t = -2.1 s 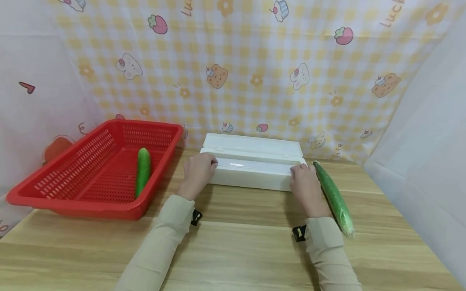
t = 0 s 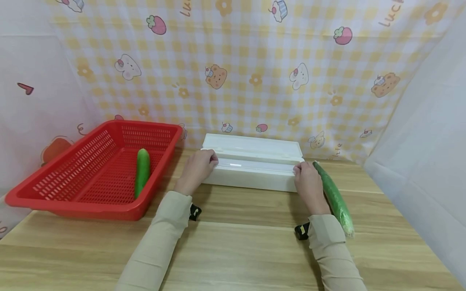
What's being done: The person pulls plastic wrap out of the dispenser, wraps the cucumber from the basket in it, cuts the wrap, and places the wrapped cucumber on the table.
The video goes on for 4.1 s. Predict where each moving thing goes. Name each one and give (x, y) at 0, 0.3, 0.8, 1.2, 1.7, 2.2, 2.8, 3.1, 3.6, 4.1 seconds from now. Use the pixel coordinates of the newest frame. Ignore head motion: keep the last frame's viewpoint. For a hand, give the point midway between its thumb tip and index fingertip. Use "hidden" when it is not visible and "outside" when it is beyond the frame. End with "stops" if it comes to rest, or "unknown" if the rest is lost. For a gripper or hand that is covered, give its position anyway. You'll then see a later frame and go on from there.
clear plastic wrap: (255, 167) (255, 166) (254, 165) (255, 165) (256, 163) (257, 159) (259, 155) (259, 155) (259, 152) (259, 150)
left hand: (214, 162) (214, 159) (213, 156) (213, 156) (212, 150) (210, 142) (207, 132) (206, 130) (205, 127) (203, 123)
right hand: (295, 169) (295, 166) (292, 166) (295, 168) (302, 160) (308, 153) (316, 146) (318, 143) (323, 142) (327, 139)

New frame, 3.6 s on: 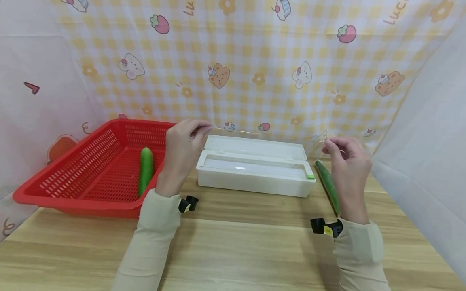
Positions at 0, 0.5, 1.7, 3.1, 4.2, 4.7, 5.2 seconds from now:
clear plastic wrap: (262, 151) (262, 149) (263, 150) (256, 218) (251, 219) (252, 220) (250, 223)
left hand: (209, 126) (206, 122) (202, 122) (199, 253) (187, 271) (181, 277) (178, 270)
right hand: (326, 141) (331, 138) (342, 138) (316, 260) unknown

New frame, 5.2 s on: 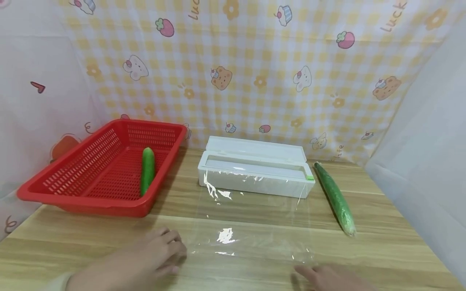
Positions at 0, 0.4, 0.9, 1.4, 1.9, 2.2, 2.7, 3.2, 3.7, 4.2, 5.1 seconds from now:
green cucumber: (148, 172) (148, 172) (148, 172) (148, 172) (146, 173) (145, 173) (136, 175) (130, 165) (125, 125) (164, 118) (232, 178)
left hand: (181, 267) (182, 203) (148, 132) (134, 154) (146, 157) (146, 159) (143, 170) (133, 147) (124, 100) (165, 96) (224, 179)

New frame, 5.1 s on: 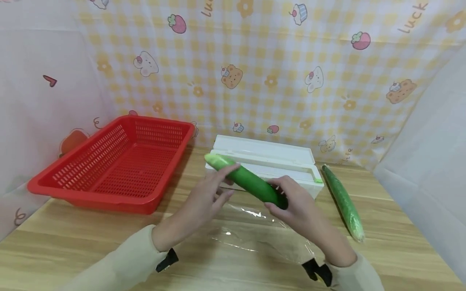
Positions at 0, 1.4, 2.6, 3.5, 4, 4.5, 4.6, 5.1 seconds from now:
green cucumber: (247, 179) (249, 223) (253, 220) (259, 219) (264, 219) stops
clear plastic wrap: (256, 225) (256, 225) (259, 213) (266, 205) stops
left hand: (235, 179) (226, 217) (229, 232) (235, 221) (234, 217) (226, 222) (222, 228) (219, 211)
right hand: (263, 195) (266, 228) (270, 234) (271, 230) (294, 228) (301, 227) stops

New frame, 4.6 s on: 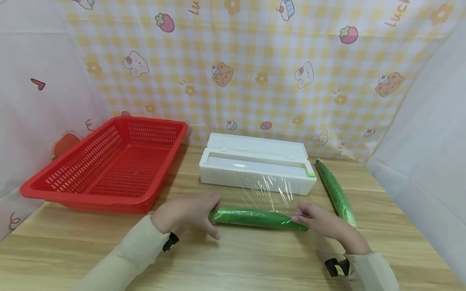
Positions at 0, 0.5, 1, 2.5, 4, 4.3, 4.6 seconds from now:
left hand: (216, 225) (213, 208) (213, 208) (209, 207) (217, 209) (208, 212) (204, 202)
right hand: (294, 221) (294, 220) (295, 220) (291, 219) (271, 221) stops

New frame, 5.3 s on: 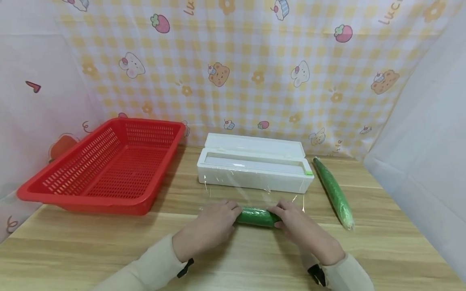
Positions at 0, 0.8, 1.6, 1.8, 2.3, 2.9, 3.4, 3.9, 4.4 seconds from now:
green cucumber: (253, 217) (251, 216) (251, 212) (251, 210) (251, 207) (251, 206) (250, 202) (251, 199) (251, 196)
clear plastic wrap: (253, 196) (253, 196) (253, 193) (253, 191) (253, 190) (253, 189) (253, 187) (252, 185) (252, 183)
left hand: (234, 219) (232, 217) (231, 214) (230, 212) (235, 209) (229, 206) (230, 199) (227, 197) (225, 197)
right hand: (270, 217) (267, 220) (268, 216) (267, 214) (266, 209) (269, 206) (269, 205) (269, 201) (269, 197)

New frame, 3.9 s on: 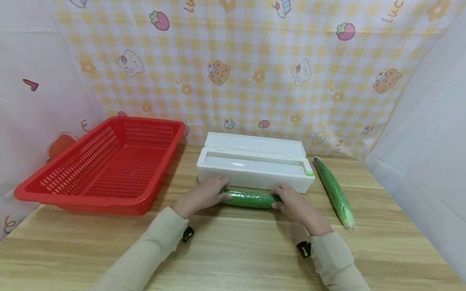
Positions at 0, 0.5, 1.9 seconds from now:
right hand: (270, 201) (269, 197) (302, 180)

